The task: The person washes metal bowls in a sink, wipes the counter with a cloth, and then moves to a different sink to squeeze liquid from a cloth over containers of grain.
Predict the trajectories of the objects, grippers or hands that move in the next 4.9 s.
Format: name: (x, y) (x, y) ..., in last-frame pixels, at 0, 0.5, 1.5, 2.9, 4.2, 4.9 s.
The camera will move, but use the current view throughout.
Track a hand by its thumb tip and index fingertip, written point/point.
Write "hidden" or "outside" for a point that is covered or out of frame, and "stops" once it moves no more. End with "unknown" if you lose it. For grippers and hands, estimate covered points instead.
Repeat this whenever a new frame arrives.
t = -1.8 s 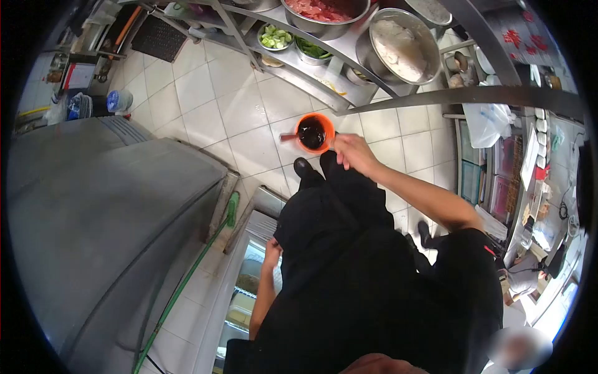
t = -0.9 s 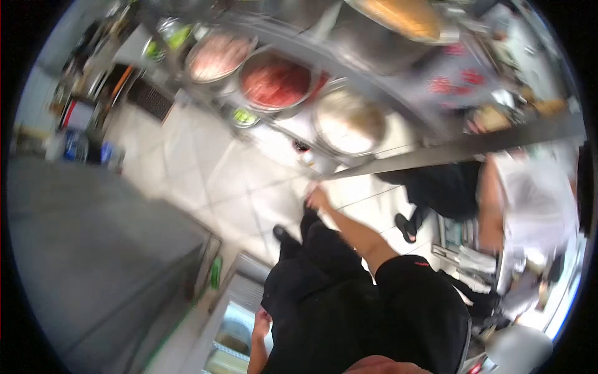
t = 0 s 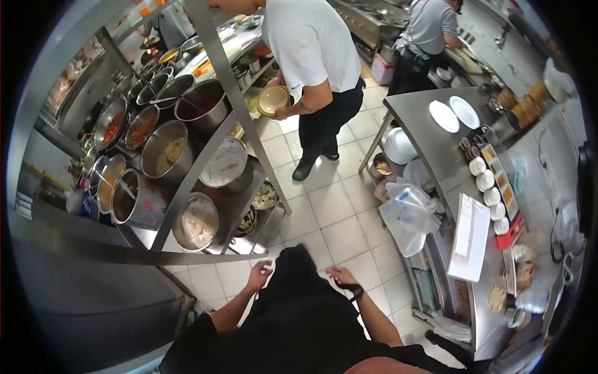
large steel mixing bowl: hidden hidden hidden outside (272, 8) (270, 9)
small empty steel bowl: hidden hidden hidden hidden (271, 8) (273, 26)
left hand: (271, 269)/(270, 260) (309, 168)/(310, 161) (309, 85)/(311, 80) (264, 20)/(264, 23) (272, 15)/(273, 15) (269, 16)/(269, 17)
right hand: (328, 267)/(325, 269) (341, 164)/(339, 166) (352, 92)/(352, 94) (348, 35)/(350, 36) (266, 7)/(265, 8) (276, 26)/(276, 27)

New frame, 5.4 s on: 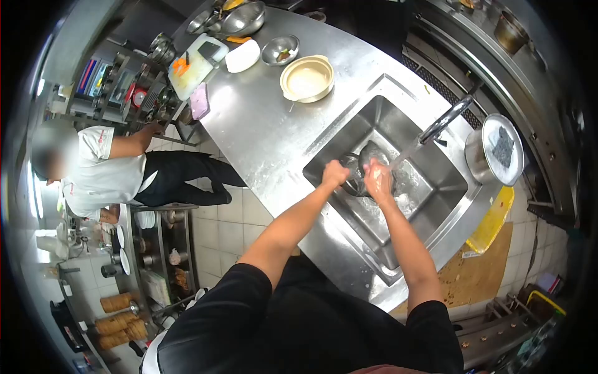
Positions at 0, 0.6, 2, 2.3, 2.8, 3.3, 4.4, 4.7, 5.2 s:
large steel mixing bowl: (353, 175) (376, 182) (314, 174) (316, 172) (323, 173) (316, 170) (329, 171) (373, 204) (369, 170)
small empty steel bowl: (376, 163) (388, 188) hidden hidden hidden hidden hidden hidden (382, 184)
small steel bowl with chopped ingredients: (280, 50) (280, 50) (285, 50) (308, 35) (351, 49) (342, 49) stops
beige clay pot: (307, 79) (307, 79) (307, 79) (307, 79) (307, 79) (302, 69) (296, 69) stops
left hand: (344, 170)/(341, 168) (370, 170)/(368, 162) (337, 184)/(340, 183) (335, 182)/(338, 181) (338, 184)/(341, 185) (333, 177)/(334, 180) (358, 172)/(358, 170) (392, 176)/(394, 172) (352, 154)/(352, 155)
right hand: (366, 166)/(371, 167) (392, 196)/(401, 185) (298, 42)/(312, 45) (321, 34)/(329, 36) (366, 50)/(381, 58) (321, 71)/(332, 75) (405, 175)/(408, 171) (411, 197)/(417, 192) (389, 197)/(392, 202)

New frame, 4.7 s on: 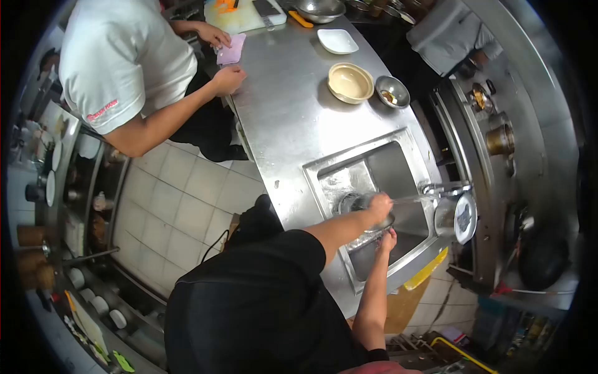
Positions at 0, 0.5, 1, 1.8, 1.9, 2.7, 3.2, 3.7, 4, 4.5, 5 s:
large steel mixing bowl: (368, 224) (362, 190) (372, 191) (361, 222) (363, 228) (221, 217) (140, 190) (97, 158) (89, 121) (98, 74) (126, 21)
small empty steel bowl: hidden (355, 208) (360, 209) (386, 210) (384, 212) (339, 233) (208, 175) (127, 132) (120, 88) (161, 1) hidden
left hand: (382, 207)/(383, 205) (361, 177)/(361, 178) (361, 188)/(365, 187) (363, 222)/(360, 220) (363, 222)/(359, 219) (202, 204)/(199, 199) (131, 205)/(132, 201) (95, 171)/(97, 169) (83, 133)/(85, 131) (91, 83)/(91, 81) (116, 27)/(120, 25)
right hand: (384, 228)/(388, 226) (357, 221)/(355, 226) (365, 208)/(364, 206) (397, 208)/(399, 205) (391, 218)/(393, 215) (349, 252)/(353, 250) (211, 176)/(215, 164) (126, 126)/(132, 122) (117, 84)/(121, 82) (156, 4)/(158, 4) outside

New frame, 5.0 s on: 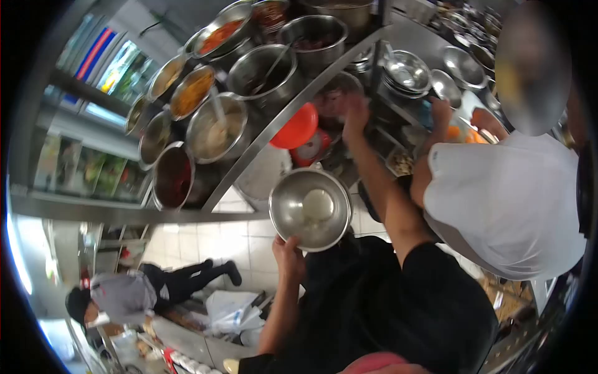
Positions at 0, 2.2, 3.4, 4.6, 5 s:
large steel mixing bowl: (309, 209) hidden hidden (411, 66) (411, 66)
left hand: (299, 234)/(292, 220) (363, 271)/(366, 265) (331, 151)/(335, 108) (346, 160)/(354, 155) (363, 147)/(367, 141)
right hand: (346, 99)/(346, 96) (417, 314)/(413, 309) (342, 185)/(341, 169) (450, 95)/(452, 100) (446, 84)/(447, 86)

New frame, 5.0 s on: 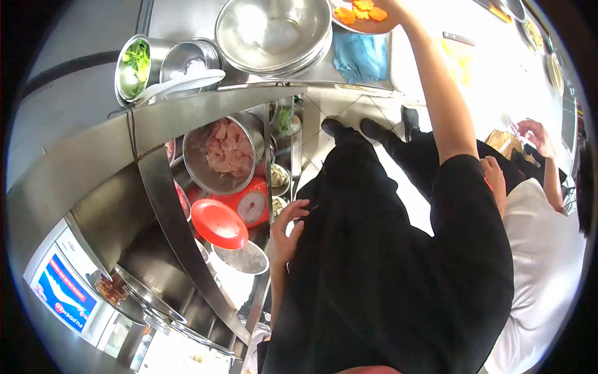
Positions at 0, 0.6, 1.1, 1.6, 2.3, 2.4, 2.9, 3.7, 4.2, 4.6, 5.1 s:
small paring knife with dark handle: (453, 36) (453, 36) (453, 36) (453, 36) (453, 36) (453, 36) (453, 36) (475, 29) (481, 33) stops
flat carrot slices: hidden hidden hidden hidden hidden hidden hidden hidden hidden (460, 76) (520, 93)
bunch of carrot scraps: (460, 62) (460, 62) (460, 62) (460, 62) (460, 62) (460, 62) (460, 62) (460, 62) (451, 51) (459, 54) (488, 73)
left hand: (303, 220)/(301, 200) (312, 212)/(310, 194) (310, 231)/(314, 218) (305, 270)/(310, 264) (378, 267)/(385, 262) (389, 260)/(393, 255) (398, 225)/(405, 219) (386, 143)/(394, 135) (412, 120)/(423, 123) (446, 84)/(450, 80) (461, 46)/(465, 40)
right hand: outside outside (439, 59)/(435, 52) (354, 226)/(356, 214) (389, 246)/(390, 235) (402, 232)/(400, 223) (477, 154)/(474, 148) (487, 39)/(487, 30) (450, 54)/(460, 44) (467, 62)/(466, 54) (525, 93)/(524, 91)

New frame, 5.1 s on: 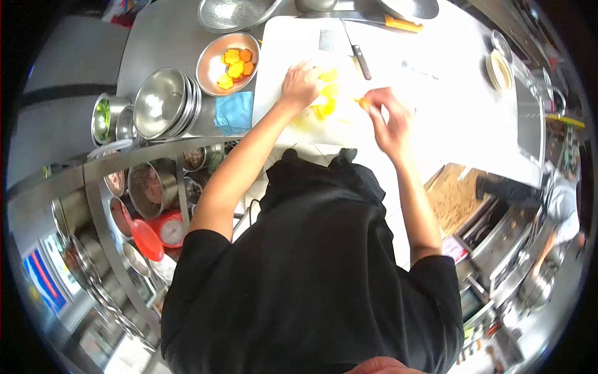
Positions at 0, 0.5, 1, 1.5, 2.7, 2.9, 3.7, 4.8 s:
flat carrot slices: (363, 103) (505, 274) hidden hidden hidden hidden hidden hidden
bunch of carrot scraps: (324, 96) (318, 89) (330, 156) (308, 104) hidden hidden hidden hidden
left hand: (319, 77)/(325, 69) (339, 80)/(345, 71) (287, 147)/(280, 138) (327, 147)/(343, 145) (359, 155)/(357, 146) (363, 159)/(362, 150) (431, 184)/(437, 180) (535, 202)/(535, 199)
right hand: (367, 101)/(366, 98) (507, 260)/(505, 251) (409, 192)/(396, 191) (317, 122)/(300, 99) (388, 179)/(378, 173) (397, 185)/(387, 182) (349, 117)/(345, 110) (532, 192)/(532, 186)

